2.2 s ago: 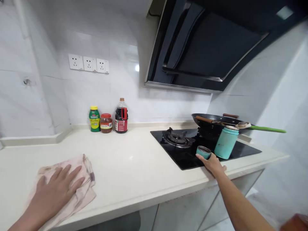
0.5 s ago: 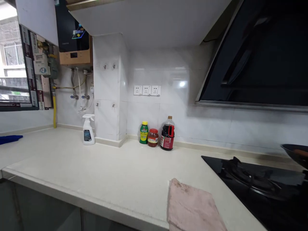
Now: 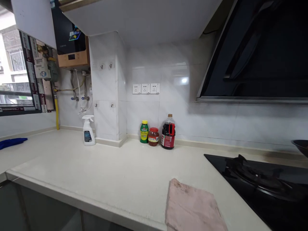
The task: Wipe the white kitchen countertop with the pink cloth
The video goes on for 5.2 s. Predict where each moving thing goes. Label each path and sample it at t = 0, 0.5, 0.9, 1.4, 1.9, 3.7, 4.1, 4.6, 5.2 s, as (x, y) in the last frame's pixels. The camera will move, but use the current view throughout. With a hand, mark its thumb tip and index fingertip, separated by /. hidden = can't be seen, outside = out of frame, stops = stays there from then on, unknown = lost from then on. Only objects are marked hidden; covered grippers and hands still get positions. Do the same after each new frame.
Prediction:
pink cloth: (193, 208) (192, 215) (195, 215) outside hidden (178, 164) (153, 176) (224, 199) (191, 208)

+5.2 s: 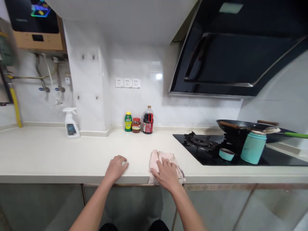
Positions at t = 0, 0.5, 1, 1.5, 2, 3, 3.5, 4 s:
pink cloth: (165, 167) (166, 170) (165, 173) (138, 173) (177, 172) hidden hidden (142, 169)
left hand: (126, 164)/(126, 163) (128, 174)/(125, 169) (124, 175)/(126, 172) (122, 177)/(124, 168) (121, 178)/(125, 172) unknown
right hand: (153, 169)/(158, 162) (155, 171)/(158, 164) (156, 170)/(158, 165) (128, 183)/(126, 173) (185, 183)/(178, 172) unknown

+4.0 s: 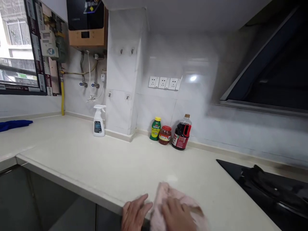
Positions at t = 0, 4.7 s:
pink cloth: (176, 207) (138, 213)
left hand: outside/(150, 203) (133, 224)/(136, 208)

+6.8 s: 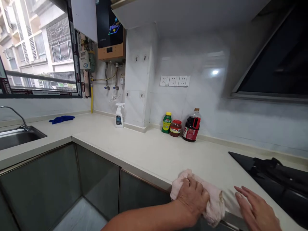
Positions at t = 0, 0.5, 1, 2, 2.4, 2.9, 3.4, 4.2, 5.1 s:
pink cloth: (200, 194) (191, 192) (189, 194) (180, 189) (182, 186) (260, 225) (175, 177) (222, 185) (164, 164)
left hand: (205, 199)/(203, 191) (159, 167)/(160, 161) (150, 159)/(149, 160) (153, 160)/(151, 160) (150, 159)/(150, 160) (152, 161)/(151, 159) (154, 160)/(152, 157) (152, 162)/(153, 158) (153, 159)/(150, 150)

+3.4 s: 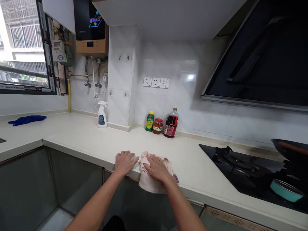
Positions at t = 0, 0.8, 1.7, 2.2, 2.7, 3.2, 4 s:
pink cloth: (156, 173) (193, 174) (147, 162) (173, 174) (186, 158) (155, 146) (164, 171)
left hand: (137, 158)/(135, 156) (136, 160)/(136, 157) (136, 158)/(134, 149) (136, 162)/(136, 157) (139, 160)/(138, 154) stops
right hand: (147, 166)/(148, 158) (187, 163)/(188, 160) (136, 155)/(137, 150) (171, 170)/(170, 162) (177, 148)/(183, 149) (147, 143)/(152, 139) (158, 179)/(156, 167)

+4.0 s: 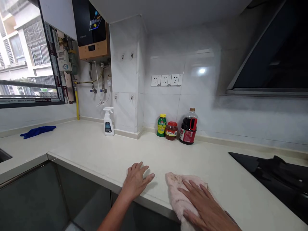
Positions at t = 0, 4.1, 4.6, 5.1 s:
pink cloth: (189, 198) (112, 179) (163, 199) (141, 170)
left hand: (152, 175)/(149, 168) (114, 178)/(115, 170) (163, 213)/(162, 190) (141, 161)/(139, 155)

